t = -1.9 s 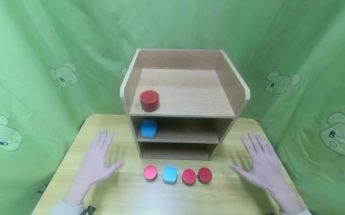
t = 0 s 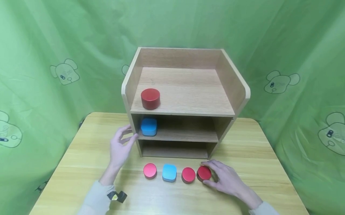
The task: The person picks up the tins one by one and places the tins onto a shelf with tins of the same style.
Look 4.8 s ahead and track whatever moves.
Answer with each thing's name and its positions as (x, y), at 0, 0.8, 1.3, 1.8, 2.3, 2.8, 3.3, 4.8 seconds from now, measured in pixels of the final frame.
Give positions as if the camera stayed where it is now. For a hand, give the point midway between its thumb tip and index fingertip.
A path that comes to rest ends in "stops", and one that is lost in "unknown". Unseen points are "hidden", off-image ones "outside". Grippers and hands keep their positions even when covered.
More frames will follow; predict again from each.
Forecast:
round red tin: (204, 174) (203, 173) (200, 166) (195, 158) (191, 148) (183, 135) (176, 116) (173, 99)
right hand: (210, 171) (209, 174) (206, 167) (202, 158) (198, 148) (189, 137) (184, 118) (191, 100)

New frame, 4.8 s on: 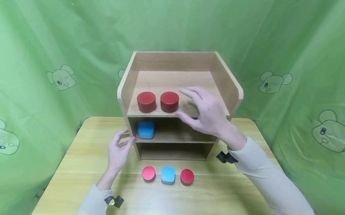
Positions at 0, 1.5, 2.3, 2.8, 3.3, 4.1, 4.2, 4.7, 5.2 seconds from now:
round red tin: (187, 177) (187, 177) (187, 177) (187, 177) (188, 178) (190, 174) (191, 172) (192, 162) (195, 144)
right hand: (186, 102) (198, 163) (197, 175) (195, 176) (196, 178) (198, 173) (199, 171) (201, 161) (203, 141)

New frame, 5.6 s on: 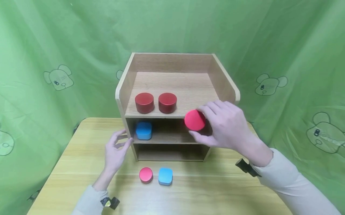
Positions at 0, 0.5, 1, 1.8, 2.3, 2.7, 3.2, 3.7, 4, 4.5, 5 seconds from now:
round red tin: (195, 121) (192, 108) (190, 102) stops
right hand: (203, 120) (203, 108) (200, 104) (205, 101) (210, 118) (205, 136) (197, 148) (184, 163) (180, 168) (174, 174) (174, 175)

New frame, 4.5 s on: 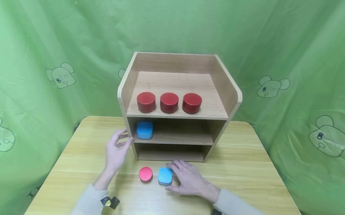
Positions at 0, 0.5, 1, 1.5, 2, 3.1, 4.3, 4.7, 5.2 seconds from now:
square blue tin: (165, 176) (165, 176) (165, 176) (165, 177) (166, 170) (165, 141) (162, 131) stops
right hand: (174, 175) (174, 175) (174, 176) (174, 175) (175, 170) (174, 141) (171, 129) (176, 134) (177, 149)

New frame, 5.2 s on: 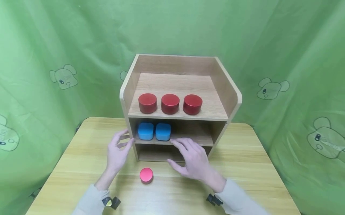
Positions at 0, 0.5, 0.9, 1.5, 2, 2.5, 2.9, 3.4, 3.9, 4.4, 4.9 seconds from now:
round red tin: (146, 176) (146, 176) (146, 176) (146, 176) (146, 176) (151, 178) (160, 178) (173, 169) (189, 155) (208, 137) (218, 120)
right hand: (177, 149) (169, 165) (162, 173) (157, 174) (156, 174) (161, 177) (169, 177) (183, 170) (198, 155) (217, 136) (227, 120)

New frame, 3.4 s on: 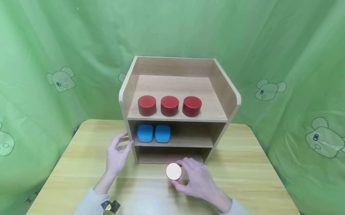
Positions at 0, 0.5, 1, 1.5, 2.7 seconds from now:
round red tin: (174, 171) (189, 157) (208, 138) (219, 121) (214, 107)
right hand: (183, 172) (198, 156) (217, 137) (227, 121) (225, 105)

